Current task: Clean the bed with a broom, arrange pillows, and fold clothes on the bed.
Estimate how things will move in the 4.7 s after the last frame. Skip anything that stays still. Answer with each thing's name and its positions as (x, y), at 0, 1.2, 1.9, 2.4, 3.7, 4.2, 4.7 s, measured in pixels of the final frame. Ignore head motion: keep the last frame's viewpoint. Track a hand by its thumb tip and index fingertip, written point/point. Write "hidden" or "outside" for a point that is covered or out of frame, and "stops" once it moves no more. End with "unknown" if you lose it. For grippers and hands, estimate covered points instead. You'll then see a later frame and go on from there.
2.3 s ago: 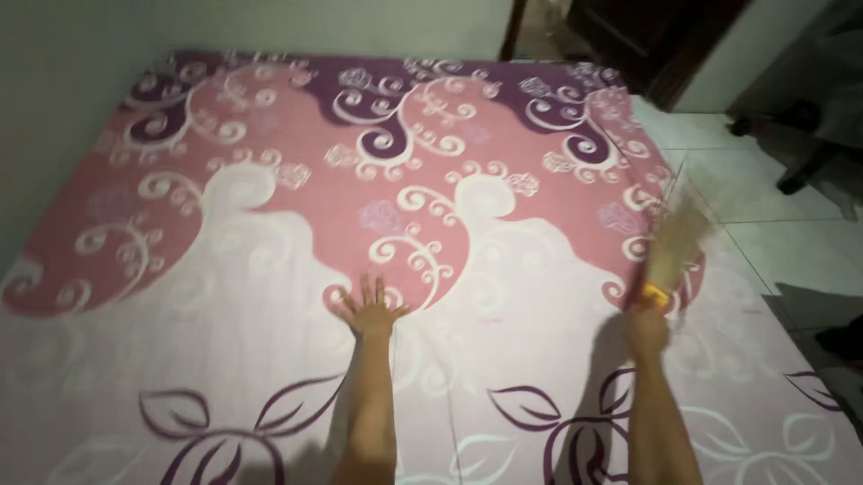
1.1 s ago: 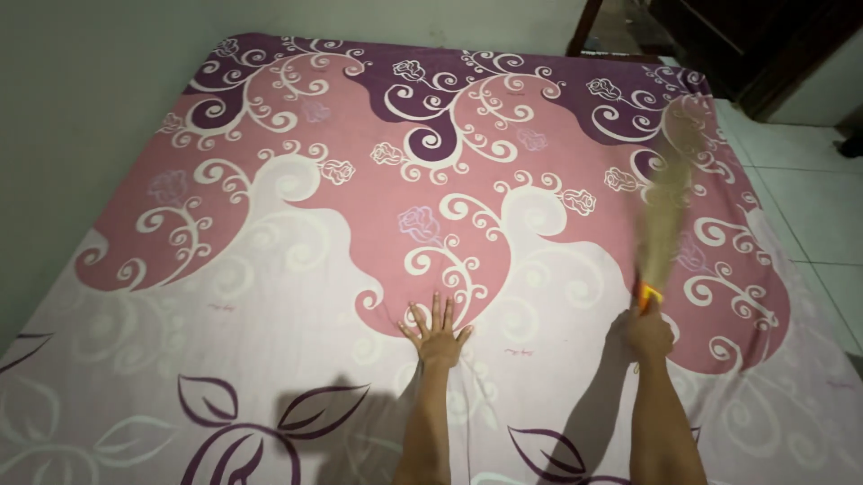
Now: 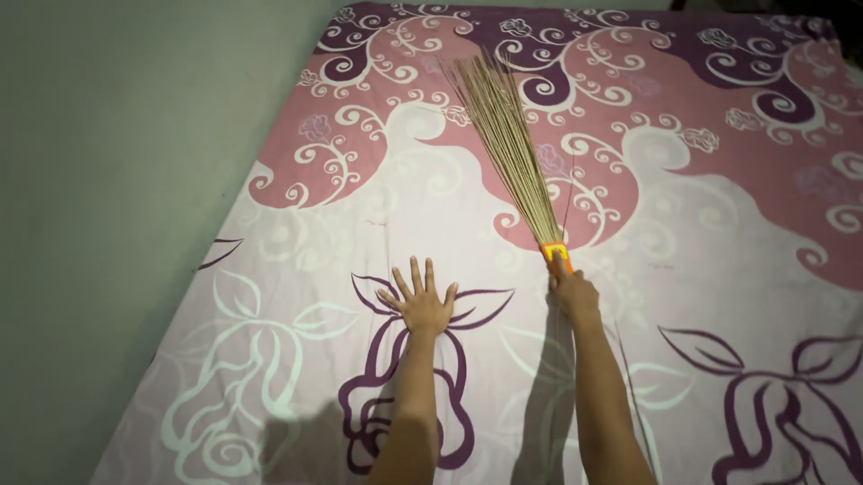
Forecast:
stick broom with orange handle: (526, 186) (472, 327) (512, 445) outside outside outside outside
left hand: (453, 287)/(426, 259) (418, 462)/(380, 429) outside outside outside outside outside
right hand: (548, 280)/(557, 252) (508, 422)/(514, 386) outside outside outside outside outside

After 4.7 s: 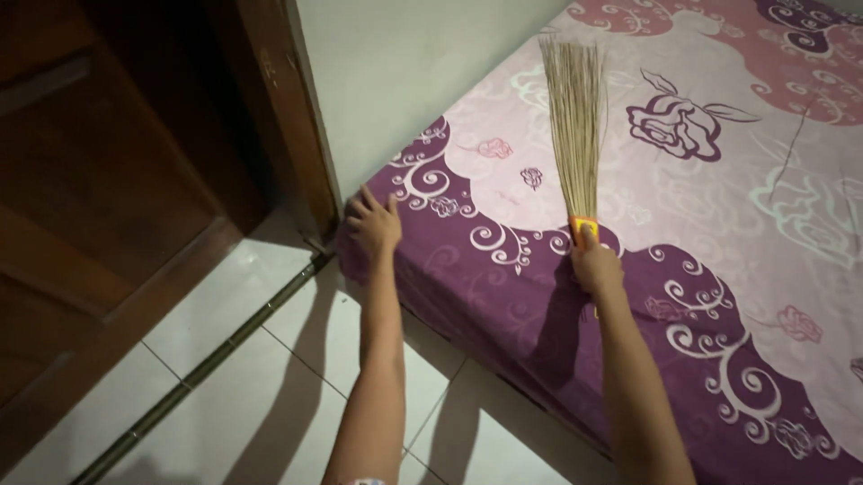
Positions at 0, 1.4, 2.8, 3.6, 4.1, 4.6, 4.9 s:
stick broom with orange handle: (577, 155) (583, 270) outside outside (564, 322) (659, 302) (528, 299)
left hand: (394, 197)/(360, 188) (485, 274)/(472, 241) outside/(742, 456) outside/(733, 463) (609, 425)/(619, 381) (540, 407)/(550, 355) (521, 395)/(527, 346)
right hand: (576, 244)/(589, 222) outside/(790, 452) outside outside outside outside outside

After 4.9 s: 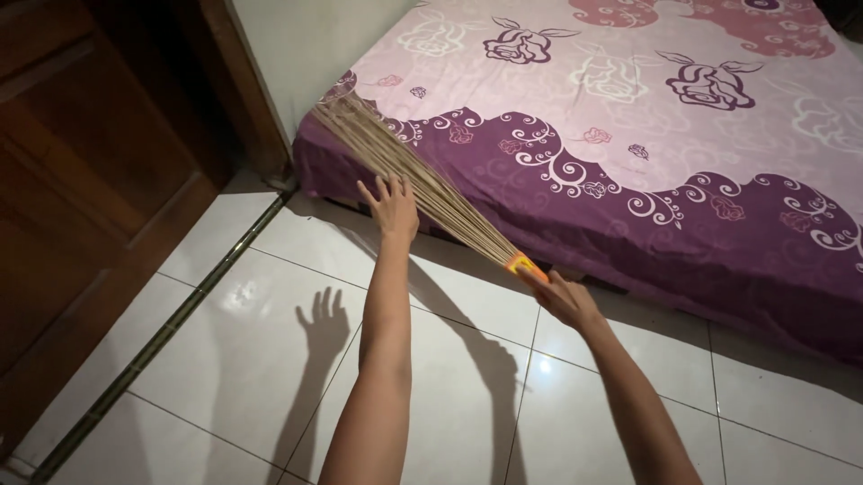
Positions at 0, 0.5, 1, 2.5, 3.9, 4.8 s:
stick broom with orange handle: (445, 206) (457, 289) (456, 315) stops
left hand: (407, 205)/(404, 173) (429, 217)/(430, 190) (462, 236)/(461, 232) (546, 218)/(555, 200) (807, 307)/(811, 278) outside
right hand: (538, 293)/(521, 267) (574, 332)/(552, 311) (546, 267)/(539, 240) (656, 265)/(683, 232) outside outside

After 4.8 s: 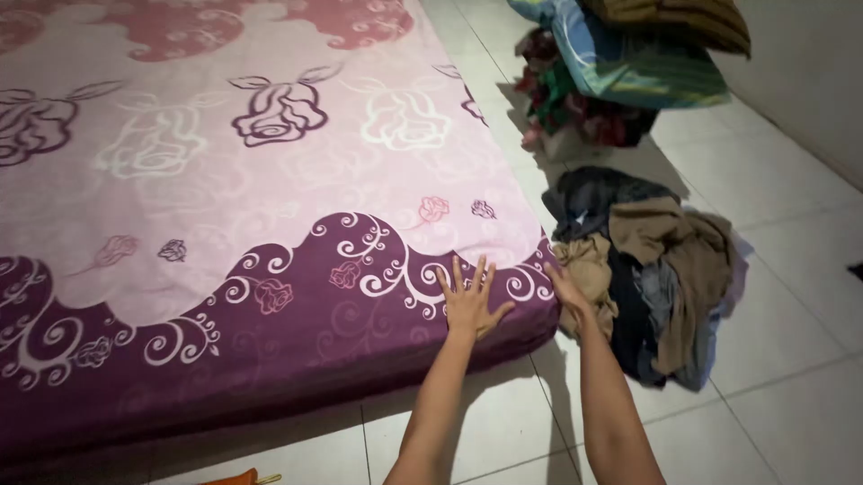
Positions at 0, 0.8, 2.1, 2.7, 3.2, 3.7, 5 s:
brown striped pillow: (674, 16) (674, 16) (674, 16) (674, 16) (674, 16) outside outside
left hand: (513, 304)/(489, 260) (504, 298)/(499, 270) outside (606, 12)/outside (587, 46)/(571, 23) (560, 7)/outside outside
right hand: (546, 259)/(550, 255) (512, 272)/(530, 245) outside (649, 48)/outside (648, 52)/(619, 23) outside outside

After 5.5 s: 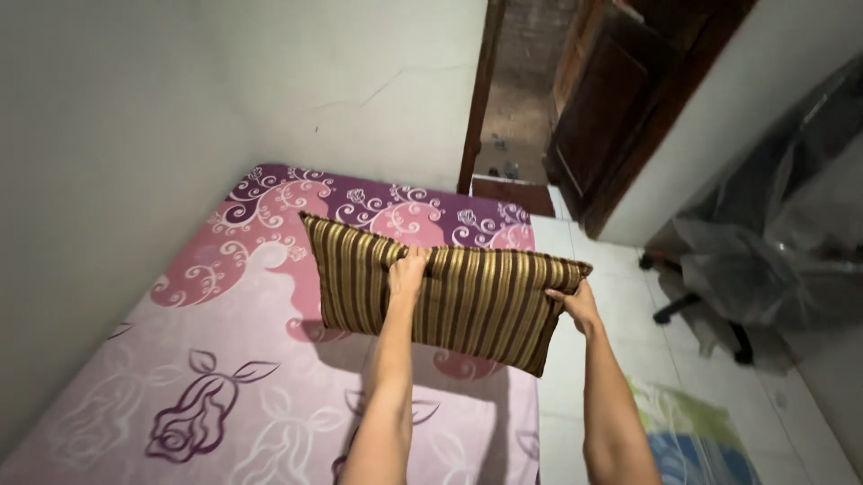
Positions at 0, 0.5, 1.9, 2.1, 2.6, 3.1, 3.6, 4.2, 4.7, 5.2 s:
brown striped pillow: (438, 299) (434, 273) (373, 227) (371, 227) (363, 217) (330, 173) (317, 194) stops
left hand: (423, 253)/(418, 252) (412, 245)/(412, 242) (334, 257)/(340, 231) (334, 260)/(334, 238) (324, 231)/(324, 224) (304, 208)/(297, 191) (318, 215)/(317, 201) (390, 218)/(383, 198) (479, 260)/(480, 237) (543, 339)/(555, 315)
right hand: (546, 289)/(558, 273) (520, 272)/(530, 260) (409, 275)/(414, 252) (410, 268)/(405, 244) (413, 246)/(402, 230) (371, 214)/(366, 192) (365, 233)/(370, 211) (416, 232)/(427, 216) (521, 293)/(542, 282) (552, 407)/(603, 400)

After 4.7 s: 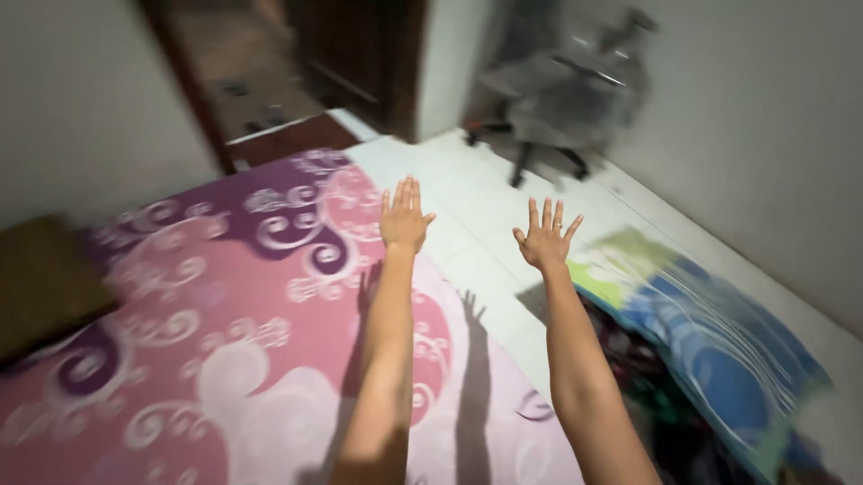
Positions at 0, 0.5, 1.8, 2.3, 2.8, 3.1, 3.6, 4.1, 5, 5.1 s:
brown striped pillow: (34, 286) (34, 286) (34, 286) (34, 286) (34, 286) (34, 286) (34, 286) (34, 286) outside outside
blue and green patterned pillow: (701, 337) (701, 337) (504, 198) (310, 212) (240, 177) (250, 189) (264, 192) (248, 180) (242, 177) (242, 177)
left hand: (434, 216)/(413, 179) (574, 271)/(572, 232) (379, 204)/(351, 203) (214, 259)/(186, 251) (141, 238)/(113, 238) (211, 276)/(189, 254) (234, 278)/(228, 255) (219, 256)/(216, 231) (13, 309)/(12, 276) (14, 310)/(10, 277)
right hand: (513, 229)/(532, 197) (633, 344)/(680, 298) (563, 196)/(555, 166) (382, 190)/(364, 170) (303, 175)/(289, 157) (317, 237)/(296, 206) (340, 240)/(315, 214) (308, 234)/(308, 212) (152, 249)/(114, 243) (147, 249)/(107, 244)

